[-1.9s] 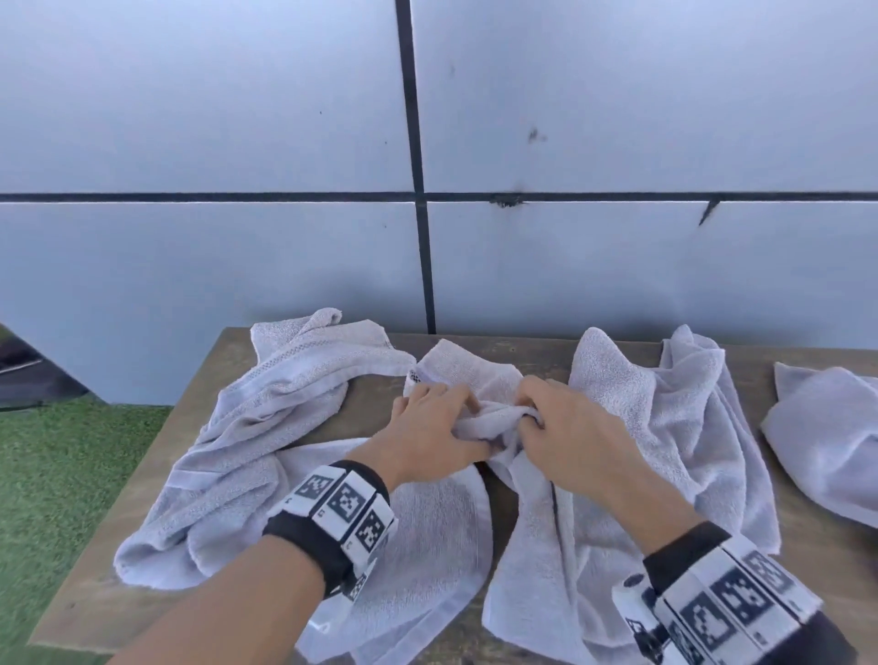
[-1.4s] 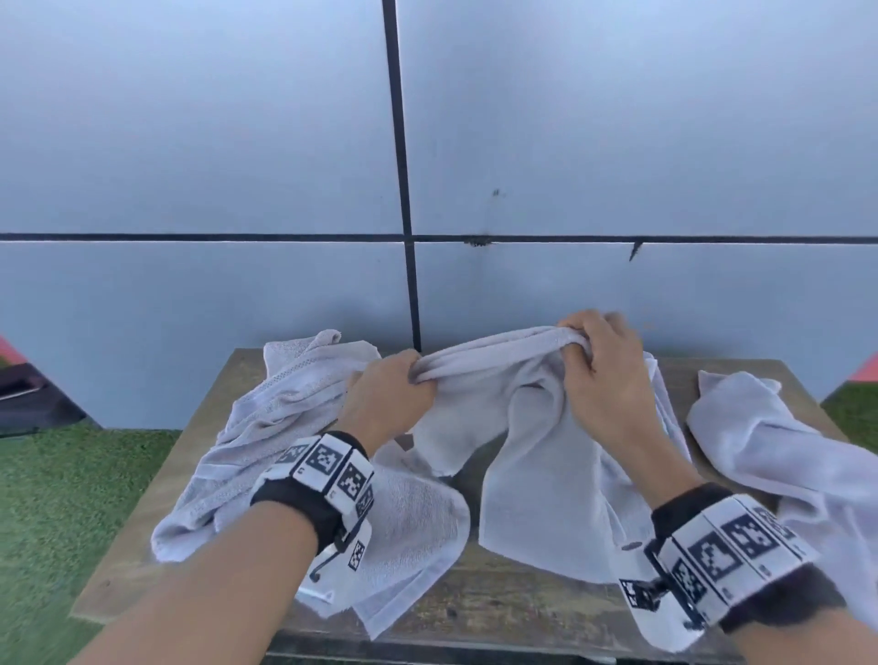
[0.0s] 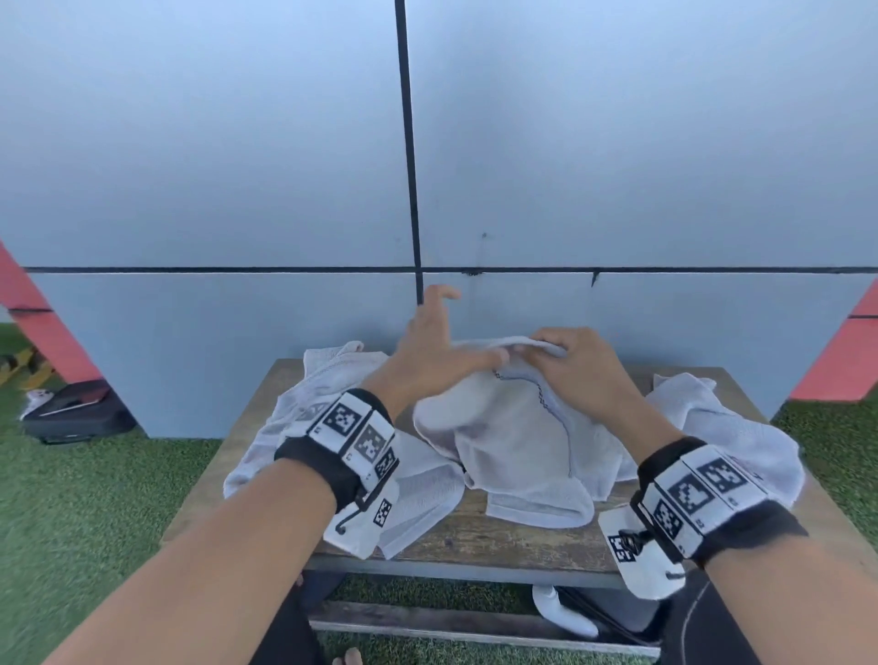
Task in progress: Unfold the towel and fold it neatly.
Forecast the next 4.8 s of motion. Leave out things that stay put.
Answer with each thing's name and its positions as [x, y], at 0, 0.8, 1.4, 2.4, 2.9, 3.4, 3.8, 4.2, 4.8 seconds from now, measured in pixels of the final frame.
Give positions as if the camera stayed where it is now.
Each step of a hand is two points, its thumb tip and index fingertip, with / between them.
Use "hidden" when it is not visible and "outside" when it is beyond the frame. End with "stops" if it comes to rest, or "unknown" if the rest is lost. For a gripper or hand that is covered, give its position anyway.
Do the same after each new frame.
light towel with checkered stripe: [514, 432] [506, 455] [496, 486] [474, 297] [467, 310] [474, 330] [481, 330] [494, 374] [482, 451]
left hand: [507, 351]/[462, 303] [446, 384]/[437, 398] [474, 474]/[463, 476] [404, 248]/[412, 254] [394, 279]/[400, 284] [383, 317]/[390, 321] [383, 292]/[379, 306] [381, 326]/[384, 343] [389, 394]/[392, 407]
right hand: [522, 347]/[538, 365] [570, 417]/[605, 429] [543, 486]/[551, 500] [541, 251]/[527, 252] [542, 267]/[536, 270] [566, 306]/[558, 306] [595, 304]/[595, 313] [612, 339]/[613, 353] [577, 393]/[584, 407]

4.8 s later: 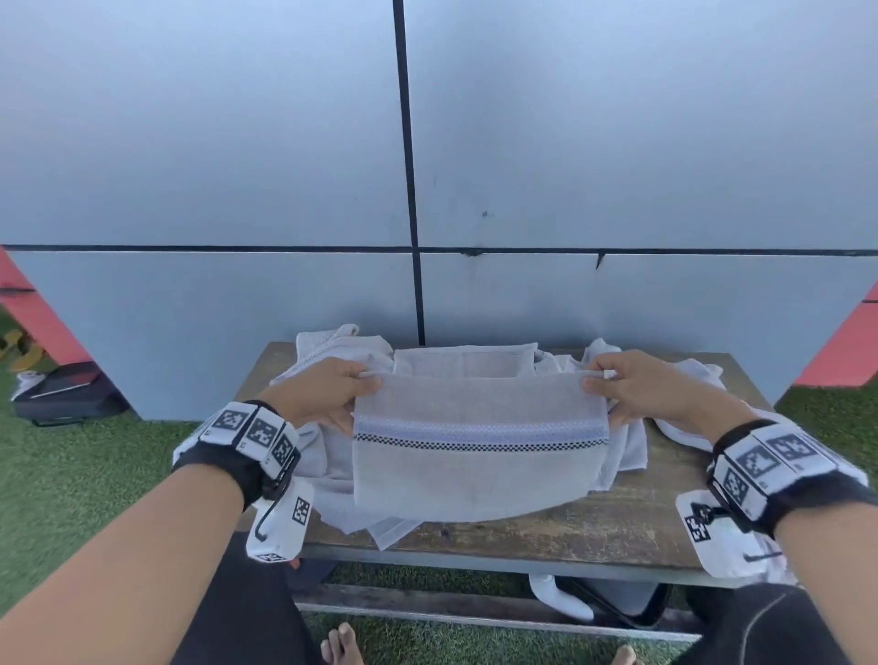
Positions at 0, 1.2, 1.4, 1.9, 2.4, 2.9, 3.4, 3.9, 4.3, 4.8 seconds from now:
light towel with checkered stripe: [480, 441] [471, 417] [472, 414] [468, 386] [466, 415] [486, 453] [498, 452] [502, 450] stops
left hand: [383, 382]/[387, 395] [414, 355]/[402, 351] [413, 353]/[406, 351] [395, 332]/[382, 331] [357, 388]/[340, 402] [496, 433]/[493, 418] [493, 424]/[495, 424] [495, 421]/[495, 423] [498, 415]/[493, 421] [508, 411]/[489, 415]
right hand: [582, 382]/[588, 396] [524, 346]/[512, 354] [520, 344]/[508, 351] [524, 314]/[518, 317] [551, 371]/[549, 372] [504, 424]/[501, 408] [519, 424]/[511, 410] [514, 416]/[512, 406] [507, 412]/[507, 403] [511, 398]/[501, 390]

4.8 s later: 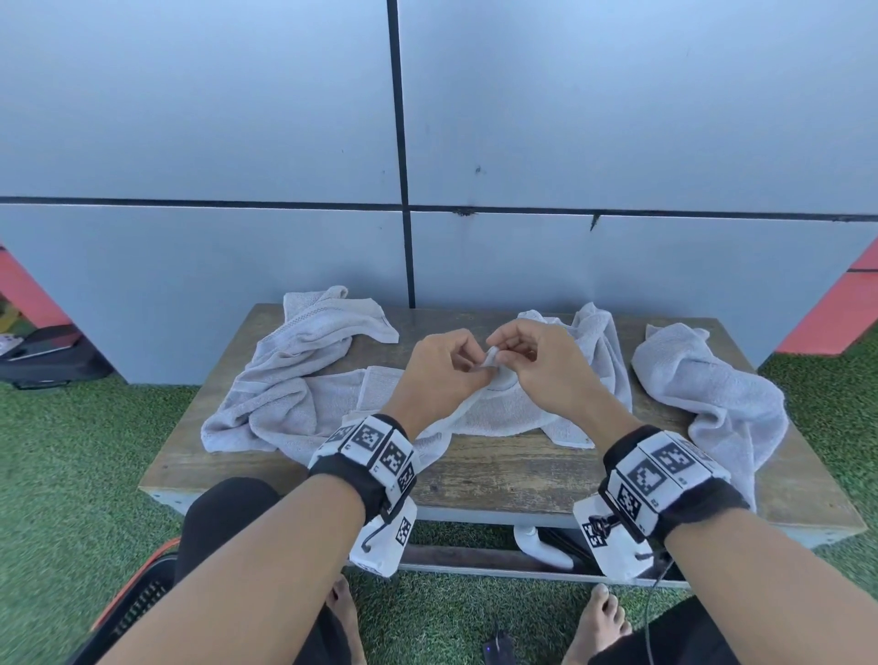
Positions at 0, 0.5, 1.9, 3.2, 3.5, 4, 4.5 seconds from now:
light towel with checkered stripe: [494, 406] [495, 379] [498, 382] [450, 434] [445, 431] stops
left hand: [498, 368]/[479, 372] [441, 374]/[403, 389] [387, 321]/[392, 325] [326, 449]/[333, 445] [342, 424]/[341, 427] [350, 433]/[349, 438] [354, 423]/[353, 429]
right hand: [501, 355]/[491, 347] [580, 289]/[570, 274] [642, 292]/[621, 285] [571, 431]/[559, 437] [560, 418]/[550, 426] [533, 416]/[524, 408] [530, 412]/[519, 396]

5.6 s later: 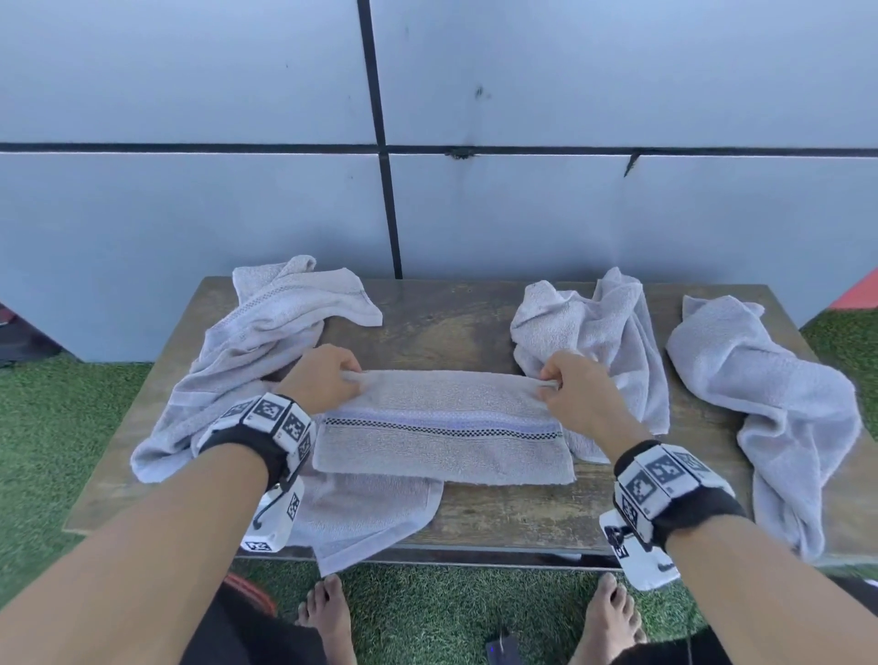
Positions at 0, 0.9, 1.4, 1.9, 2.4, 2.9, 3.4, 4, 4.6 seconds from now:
light towel with checkered stripe: [444, 426] [427, 432] [428, 435] [430, 438] [427, 436] [430, 392] [431, 395] stops
left hand: [358, 382]/[356, 381] [318, 467]/[300, 459] [308, 452]/[286, 469] [294, 410]/[285, 412] [303, 418]/[298, 407] [322, 307]/[318, 288] [320, 301]/[311, 296] [476, 389]/[489, 365] [458, 370]/[464, 352]
right hand: [545, 386]/[545, 384] [566, 466]/[562, 462] [553, 451]/[561, 462] [578, 412]/[581, 408] [556, 441]/[561, 422] [551, 310]/[541, 296] [523, 300]/[523, 283] [518, 362]/[535, 376] [522, 361]/[538, 371]

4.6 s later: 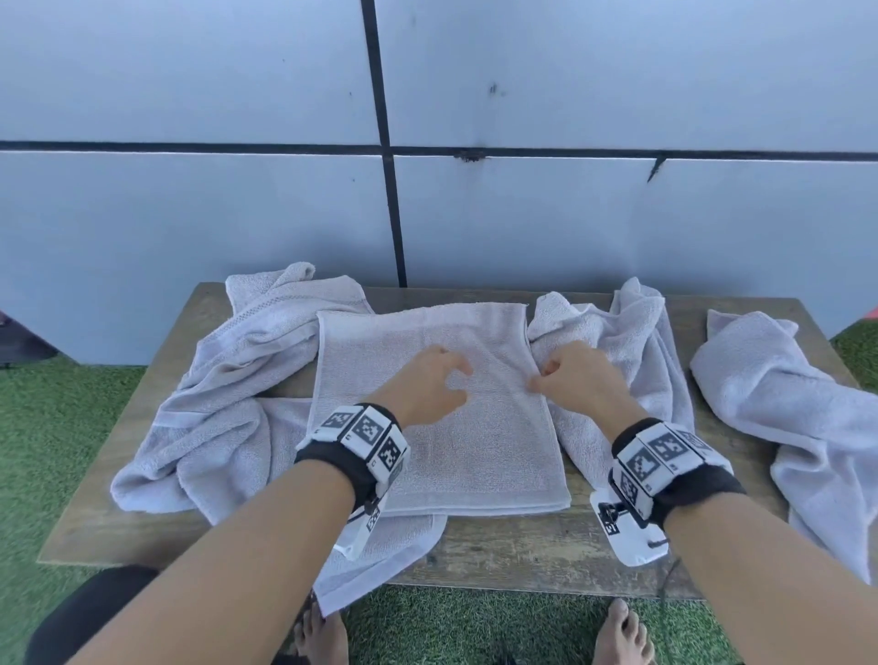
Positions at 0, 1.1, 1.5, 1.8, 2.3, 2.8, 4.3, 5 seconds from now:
light towel with checkered stripe: [442, 417] [433, 407] [432, 410] [432, 457] [431, 472] [429, 428] [435, 457] [430, 451]
left hand: [466, 390]/[472, 370] [344, 308]/[336, 317] [308, 321]/[309, 324] [308, 426]/[308, 431] [303, 466]/[309, 468] [291, 337]/[302, 333] [401, 434]/[407, 409] [398, 435]/[393, 391]
right hand: [535, 381]/[552, 392] [528, 302]/[524, 304] [535, 298]/[550, 303] [561, 410]/[567, 410] [581, 427]/[585, 433] [586, 341]/[576, 325] [477, 440]/[469, 406] [456, 441]/[474, 389]

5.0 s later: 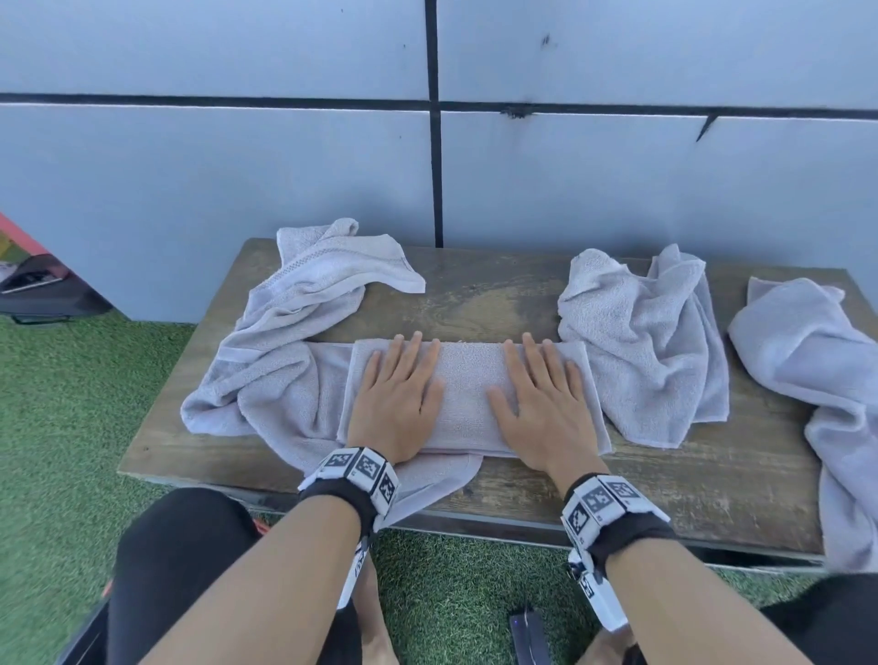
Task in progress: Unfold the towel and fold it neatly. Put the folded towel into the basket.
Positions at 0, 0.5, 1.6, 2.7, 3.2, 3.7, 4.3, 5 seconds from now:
light towel with checkered stripe: [468, 396] [468, 396] [544, 414] [536, 414] [527, 379] outside outside outside
left hand: [438, 380]/[433, 341] [416, 376]/[377, 342] [555, 345]/[560, 326] [519, 385]/[513, 394] [524, 352]/[514, 333] outside outside outside
right hand: [493, 388]/[511, 342] [515, 388]/[555, 344] [575, 356]/[563, 364] [559, 431]/[559, 383] [567, 358]/[565, 353] [23, 418]/[73, 385] outside/[111, 654] outside

